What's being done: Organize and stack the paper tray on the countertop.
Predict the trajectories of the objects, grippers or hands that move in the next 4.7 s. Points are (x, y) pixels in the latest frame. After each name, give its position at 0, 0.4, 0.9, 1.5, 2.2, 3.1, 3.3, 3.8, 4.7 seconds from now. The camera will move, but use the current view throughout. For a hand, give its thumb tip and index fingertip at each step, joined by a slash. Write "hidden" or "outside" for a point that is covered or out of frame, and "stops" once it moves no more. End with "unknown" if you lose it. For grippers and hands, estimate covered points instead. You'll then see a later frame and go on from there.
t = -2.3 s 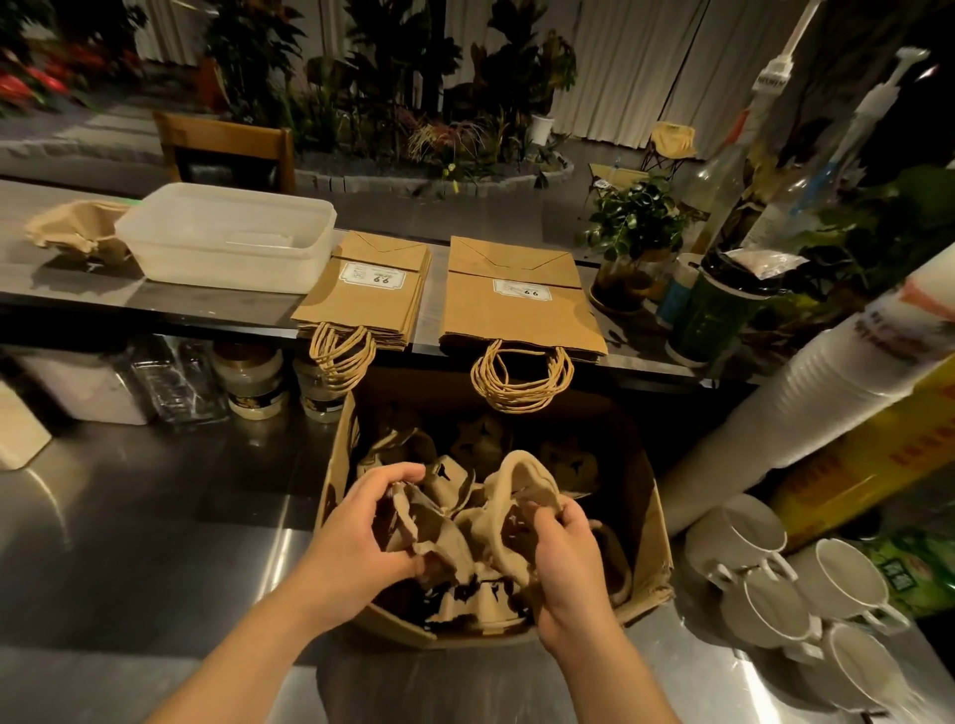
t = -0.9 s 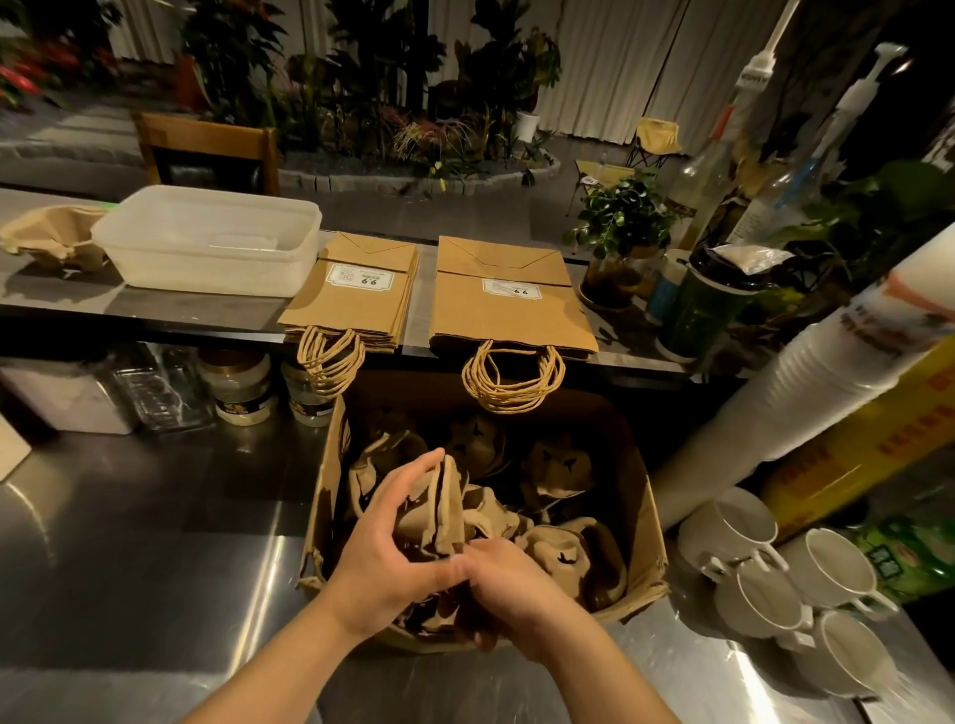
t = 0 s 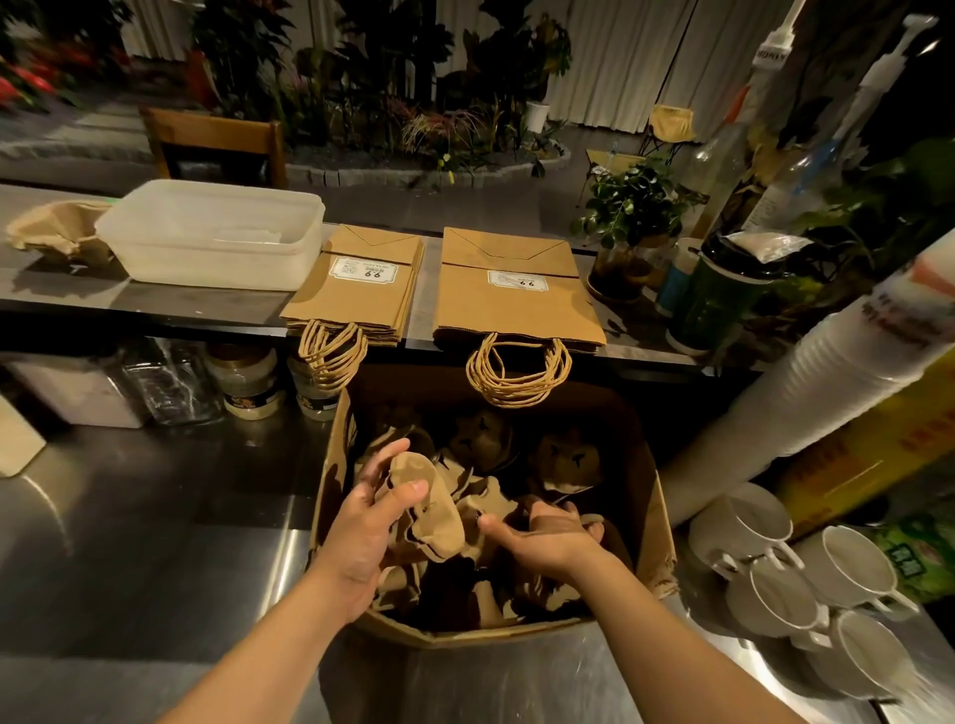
stack of brown pulp cup trays: (425, 508) (415, 517) (428, 542) (421, 579) (436, 506) (415, 528) (413, 529) (415, 523) (436, 521)
brown pulp cup tray: (489, 515) (496, 509) (520, 485) (446, 534) hidden hidden hidden hidden hidden
brown pulp cup tray: hidden hidden hidden (542, 467) (526, 515) (520, 462) (506, 461) (506, 460) (508, 450)
left hand: (425, 488)/(417, 440) (418, 485)/(416, 457) (417, 481)/(440, 483) (439, 483)/(457, 518) (415, 494)/(410, 461) (414, 489)/(430, 471) (411, 469)/(427, 467) (412, 463)/(442, 490) (426, 489)/(432, 462)
right hand: (481, 514)/(526, 516) (483, 549)/(535, 487) (509, 527)/(539, 484) (481, 545)/(484, 505) (539, 481)/(545, 499) (443, 520)/(445, 502) (438, 524)/(434, 508) (438, 528)/(434, 511) (509, 496)/(495, 461)

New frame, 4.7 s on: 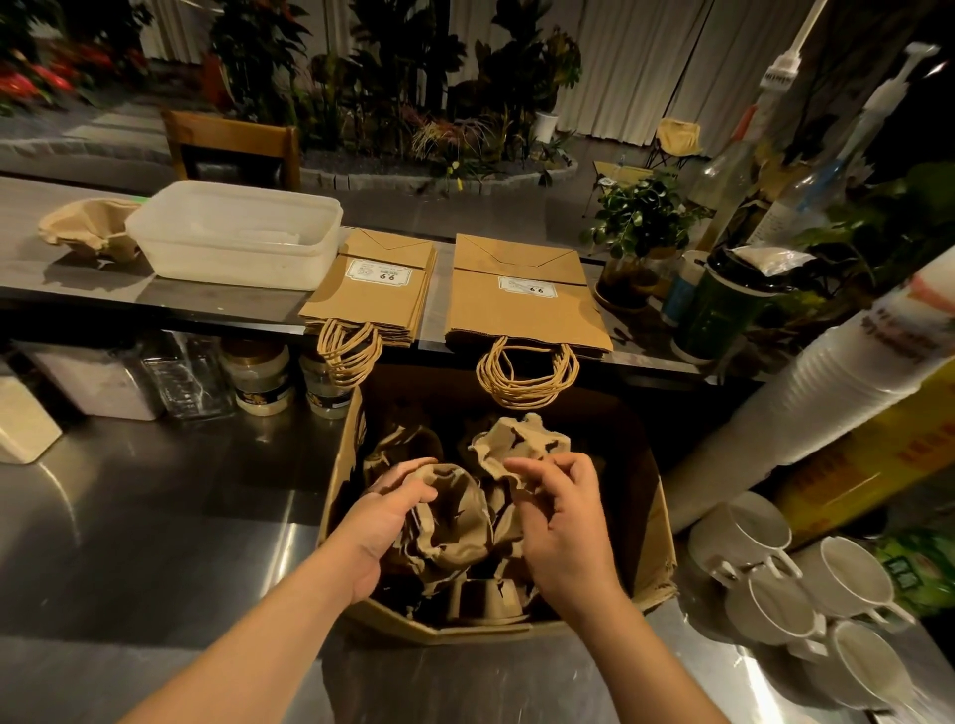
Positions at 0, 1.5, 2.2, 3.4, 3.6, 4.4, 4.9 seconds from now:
stack of brown pulp cup trays: (445, 517) (443, 556) (424, 545) (419, 489) stops
brown pulp cup tray: (518, 449) (473, 523) hidden hidden hidden hidden hidden
brown pulp cup tray: hidden hidden hidden (478, 600) (478, 600) (479, 589) (497, 571)
left hand: (436, 485)/(442, 459) (436, 493)/(456, 481) (450, 511)/(436, 463) (397, 468)/(407, 438) stops
right hand: (517, 494)/(505, 459) (479, 487)/(439, 460) (431, 498)/(411, 456) (489, 608)/(498, 549) (486, 596)/(487, 574) (482, 605)/(489, 568) (523, 563)/(514, 541)

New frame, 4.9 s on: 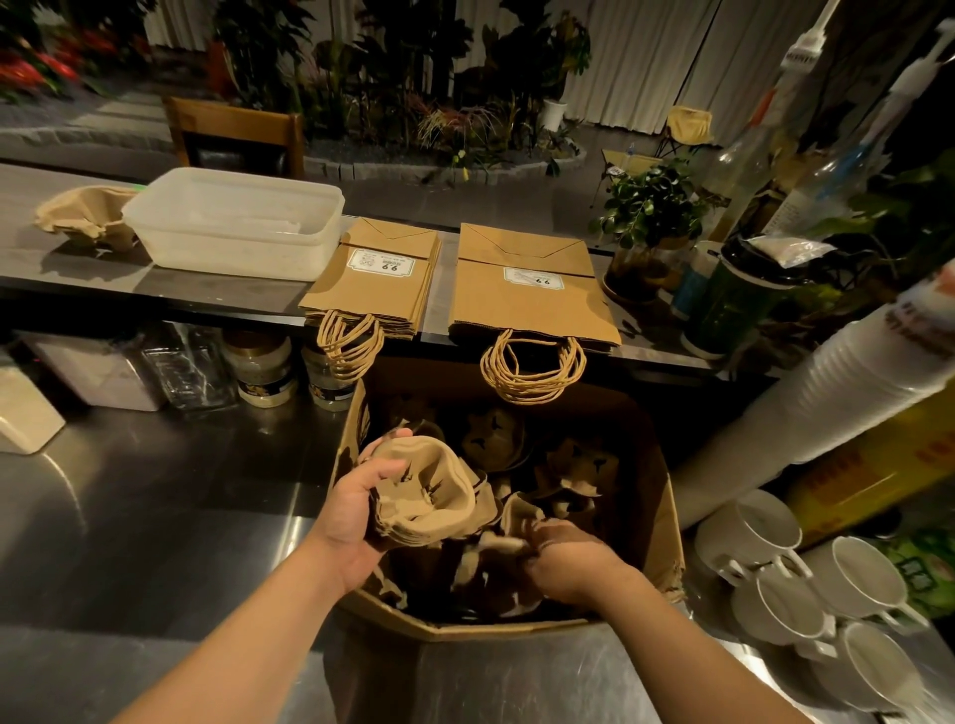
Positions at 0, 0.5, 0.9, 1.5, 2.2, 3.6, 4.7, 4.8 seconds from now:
stack of brown pulp cup trays: (425, 488) (431, 502) (432, 508) (415, 528) (442, 529) (431, 486) (391, 445) (390, 444)
brown pulp cup tray: (500, 567) (582, 469) (596, 470) (470, 517) (512, 512) hidden hidden hidden
left hand: (402, 466)/(415, 436) (423, 485)/(429, 446) (433, 479)/(435, 453) (442, 449)/(454, 473) (456, 497)/(458, 474) (430, 465)/(445, 430) (368, 424)/(379, 395) (369, 425)/(379, 395)
right hand: (526, 560)/(518, 537) (585, 495)/(571, 498) (596, 488)/(585, 475) (488, 508)/(471, 505) (515, 505)/(508, 486) (472, 465)/(467, 457) (423, 565)/(439, 509) (434, 563)/(447, 502)

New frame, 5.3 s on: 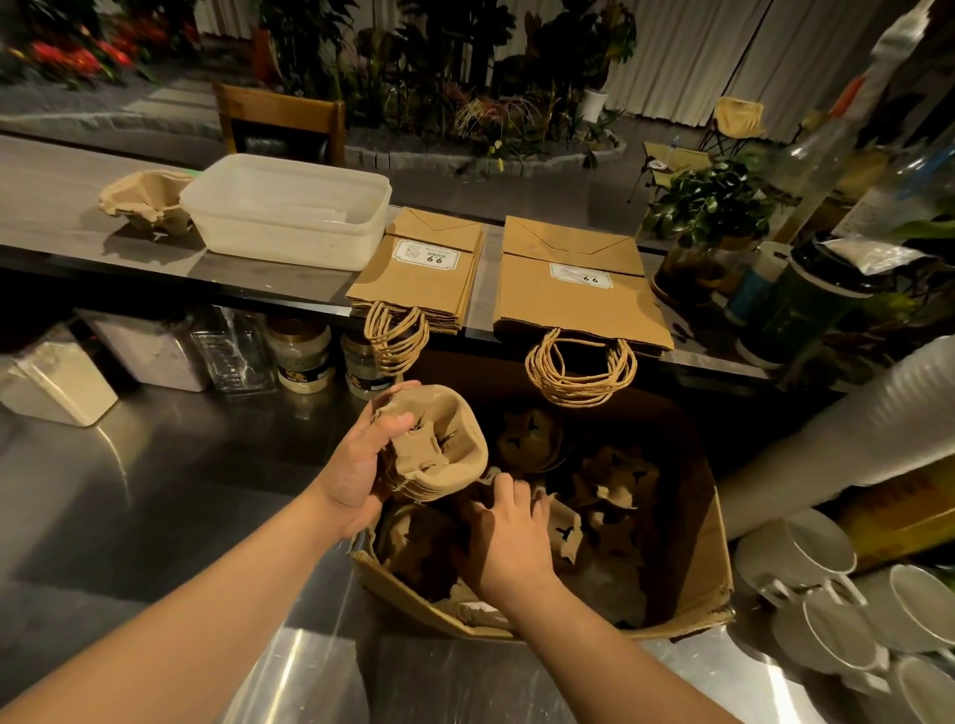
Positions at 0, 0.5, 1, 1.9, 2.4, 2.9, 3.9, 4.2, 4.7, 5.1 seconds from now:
stack of brown pulp cup trays: (434, 440) (433, 440) (433, 441) (432, 439) (435, 444) (469, 522) (462, 534) (466, 535) (460, 530) (456, 522)
brown pulp cup tray: hidden hidden hidden (491, 521) (530, 481) (549, 469) (515, 479) (498, 506) (484, 511) (478, 502)
brown pulp cup tray: (563, 530) (563, 530) (563, 530) (578, 534) (583, 495) (602, 474) (556, 462) (594, 468) (530, 499) (518, 490)
left hand: (412, 421)/(422, 390) (407, 417)/(419, 389) (410, 417)/(421, 388) (408, 416)/(420, 387) (411, 420)/(425, 394) (477, 472)/(481, 466) (478, 480)/(488, 502) (461, 481)/(479, 482) (469, 497)/(478, 463) (477, 501)/(476, 452)
right hand: (451, 544)/(467, 494) (463, 549)/(470, 504) (448, 539)/(443, 510) (472, 548)/(477, 524) (560, 502)/(575, 507) (566, 511)/(580, 512) (536, 549)/(537, 498) (570, 505)/(600, 477) (551, 501)/(577, 479) (544, 489)/(538, 488)

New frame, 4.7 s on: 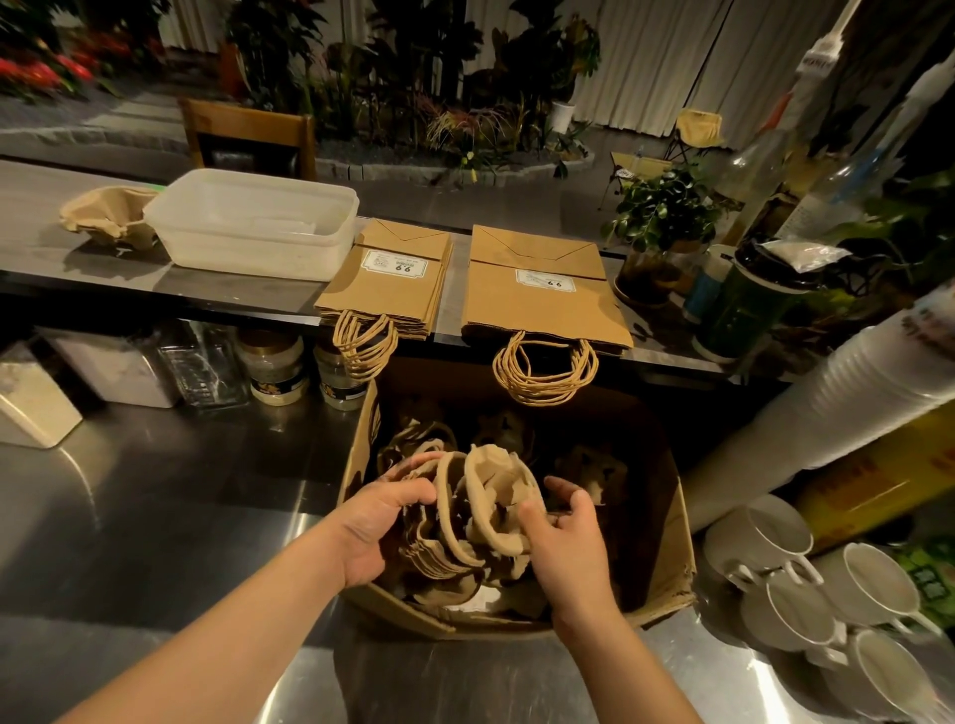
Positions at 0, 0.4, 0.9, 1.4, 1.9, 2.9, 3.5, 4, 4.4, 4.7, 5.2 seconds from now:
stack of brown pulp cup trays: (433, 530) (429, 523) (431, 518) (431, 514) (438, 491) (439, 539) (451, 533) (474, 500) (475, 517) stops
brown pulp cup tray: (501, 497) (489, 489) (488, 498) (486, 489) (471, 476) (480, 494) hidden hidden hidden hidden hidden
left hand: (441, 497)/(450, 464) (449, 500)/(448, 454) (448, 497)/(446, 452) (445, 494)/(443, 450) (459, 495)/(455, 451) (436, 447)/(461, 486) (461, 503)/(467, 505) (459, 476)/(460, 460) (464, 484)/(464, 471) stops
right hand: (521, 497)/(545, 475) (513, 485)/(507, 485) (529, 495)/(514, 504) (516, 504)/(501, 502) (446, 480)/(440, 514) (496, 563)/(485, 532) (492, 574)/(465, 548) (548, 537)/(597, 467) (577, 534)/(596, 465) (592, 521)/(601, 472) (609, 511)/(628, 450)

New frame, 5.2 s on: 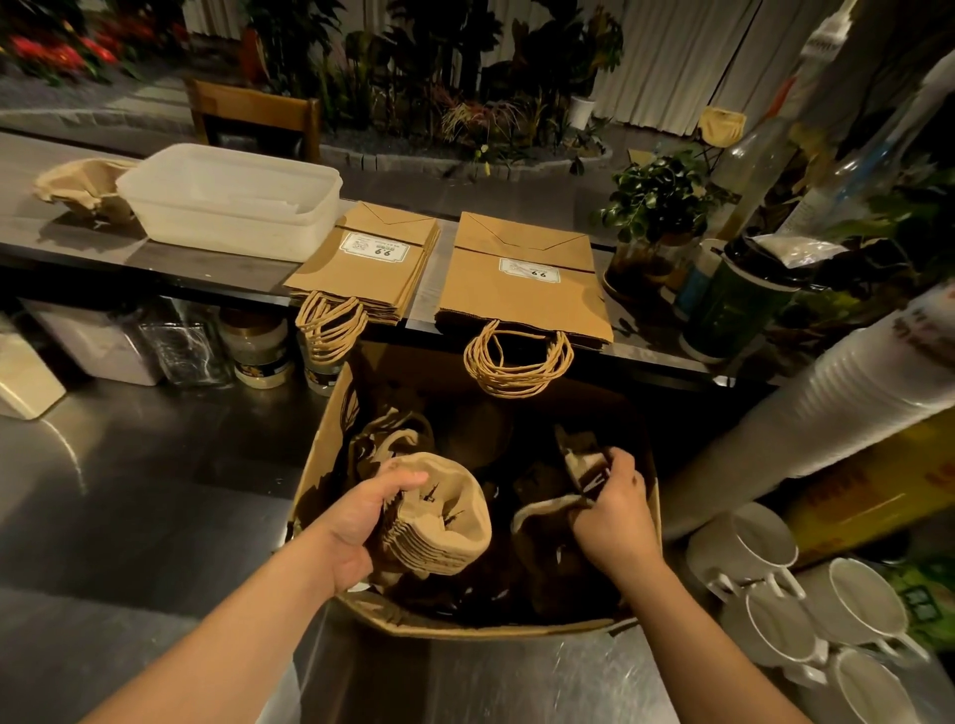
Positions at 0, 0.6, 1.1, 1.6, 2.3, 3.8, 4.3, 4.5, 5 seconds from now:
stack of brown pulp cup trays: (434, 512) (431, 540) (417, 540) (422, 537) (414, 519) (422, 484) stops
brown pulp cup tray: (564, 485) (527, 507) (481, 536) (496, 491) (479, 488) hidden hidden hidden hidden
left hand: (424, 478)/(429, 469) (434, 485)/(441, 469) (427, 471)/(451, 497) (419, 470)/(444, 486) (427, 466)/(434, 452) (402, 454)/(413, 442) stops
right hand: (581, 511)/(605, 449) (518, 479)/(505, 459) (472, 497)/(460, 477) (512, 474)/(502, 461) (484, 517)/(487, 513) (481, 572)/(502, 509) (461, 534)/(494, 509) (468, 532)/(496, 505) (476, 534)/(503, 477)

